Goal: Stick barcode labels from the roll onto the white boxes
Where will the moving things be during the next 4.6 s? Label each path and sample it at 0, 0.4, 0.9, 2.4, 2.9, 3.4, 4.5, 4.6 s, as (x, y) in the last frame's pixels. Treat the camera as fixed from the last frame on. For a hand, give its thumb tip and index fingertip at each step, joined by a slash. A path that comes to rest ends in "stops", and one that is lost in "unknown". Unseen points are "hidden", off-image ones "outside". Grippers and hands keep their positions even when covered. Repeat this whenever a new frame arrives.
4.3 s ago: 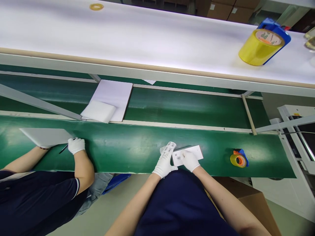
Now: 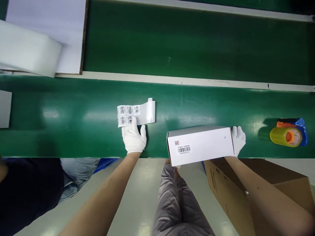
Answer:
barcode label roll: (136, 113) (136, 114) (136, 114) (121, 104) (95, 97) (204, 114) (101, 93) (89, 101)
single barcode label: hidden hidden hidden hidden hidden hidden (265, 84) (254, 99)
left hand: (144, 126)/(132, 116) (144, 126)/(132, 116) (144, 126)/(133, 117) (119, 114)/(116, 107) unknown

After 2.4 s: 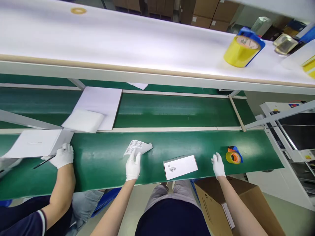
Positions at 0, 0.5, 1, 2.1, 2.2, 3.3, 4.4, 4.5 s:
barcode label roll: (138, 148) (149, 153) (171, 154) (147, 150) (142, 152) (97, 198) (158, 147) (159, 147)
white box: (39, 144) (39, 144) (39, 144) (39, 144) (39, 144) (123, 167) (175, 154) (178, 154)
single barcode label: hidden hidden hidden (199, 137) (199, 142) (103, 161) (176, 147) (176, 152)
left hand: (138, 154)/(135, 150) (147, 158)/(143, 152) (173, 161)/(169, 150) (143, 153)/(131, 145) (139, 156)/(128, 149) (83, 210)/(85, 199) (170, 161)/(165, 145) (169, 162)/(165, 146)

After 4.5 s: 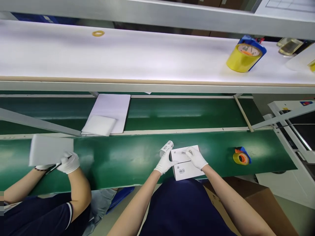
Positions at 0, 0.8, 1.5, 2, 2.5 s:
right hand: (187, 152)/(187, 155) (177, 153)/(179, 152) (176, 154)/(179, 153) (181, 151)/(185, 145) (185, 142)/(186, 135)

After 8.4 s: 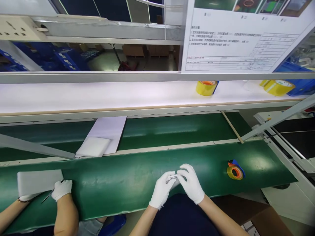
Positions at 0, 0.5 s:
barcode label roll: (173, 181) (181, 179)

